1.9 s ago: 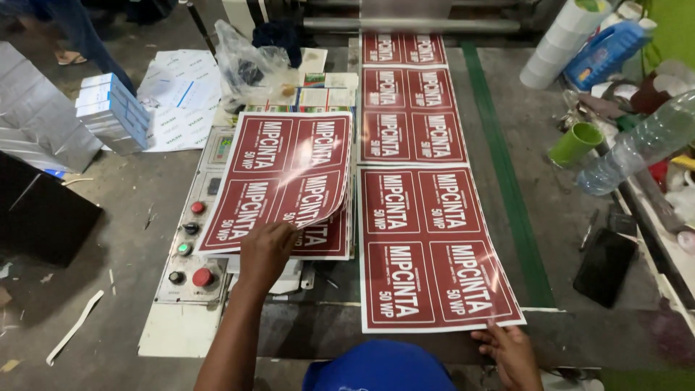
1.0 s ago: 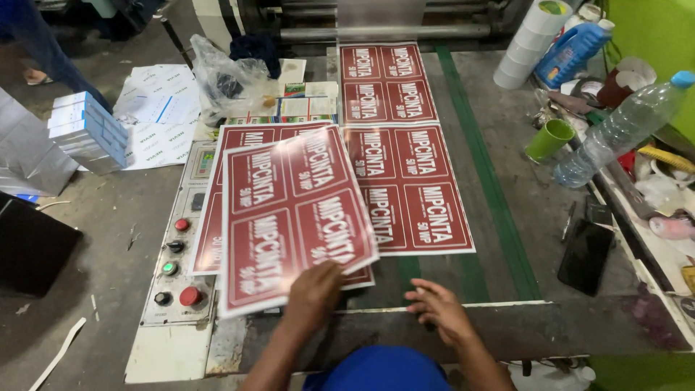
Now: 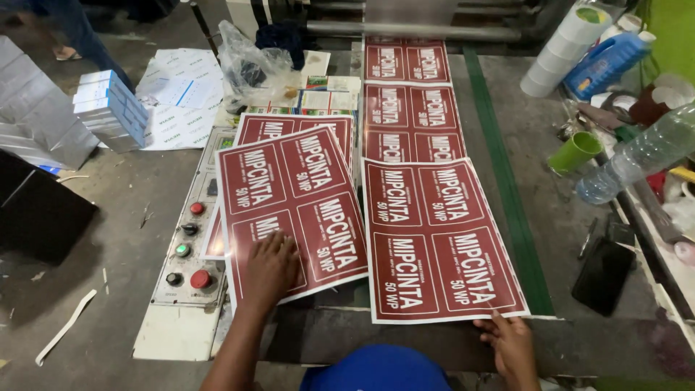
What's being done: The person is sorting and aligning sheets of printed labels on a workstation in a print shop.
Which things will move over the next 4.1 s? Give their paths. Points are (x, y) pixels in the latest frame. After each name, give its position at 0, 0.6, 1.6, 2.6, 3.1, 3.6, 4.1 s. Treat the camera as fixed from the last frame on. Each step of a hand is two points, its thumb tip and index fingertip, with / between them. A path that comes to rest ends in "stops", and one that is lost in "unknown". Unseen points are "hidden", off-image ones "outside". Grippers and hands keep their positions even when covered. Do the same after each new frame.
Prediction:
red MIPCINTA label sheet: (434, 237) (429, 229) (412, 99) stops
red MIPCINTA label sheet: (291, 210) (282, 196) (350, 233) (438, 244) (419, 207) (404, 56) (404, 56)
red MIPCINTA label sheet: hidden hidden (267, 183) (281, 180) (279, 186) (323, 211) (393, 210)
red MIPCINTA label sheet: hidden hidden hidden hidden hidden (301, 217) (280, 205)
left hand: (306, 260)/(297, 247) (298, 261)/(299, 249) (381, 304)/(376, 288) (297, 242)/(290, 244) (280, 240)/(279, 233) (368, 284)/(373, 267) (354, 280)/(348, 258)
right hand: (494, 309)/(491, 303) (483, 304)/(479, 300) (415, 294)/(411, 290) (479, 318)/(476, 315) (450, 271)/(447, 269) (410, 285)/(404, 277) (456, 287)/(457, 276)

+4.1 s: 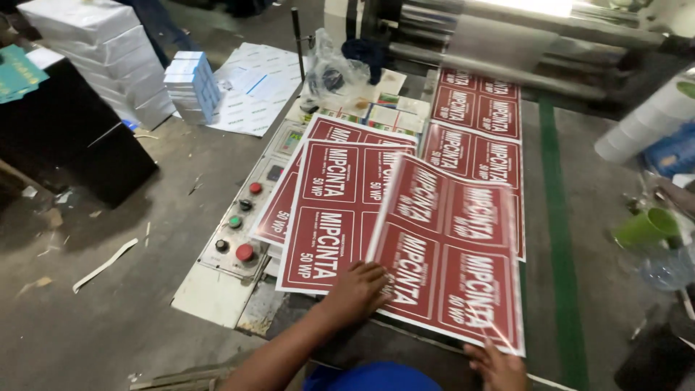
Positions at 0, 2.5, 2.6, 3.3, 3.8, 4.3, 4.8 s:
red MIPCINTA label sheet: (447, 244) (495, 109) stops
red MIPCINTA label sheet: (345, 212) hidden hidden (511, 257) (522, 133) stops
red MIPCINTA label sheet: hidden (353, 197) (365, 196) (395, 196) (501, 233) (416, 265) (463, 292)
left hand: (390, 302)/(388, 280) (343, 277)/(345, 264) (342, 276)/(343, 268) (356, 258)/(354, 254) (406, 326)/(408, 317) (377, 281)/(377, 265) (354, 269)/(352, 264)

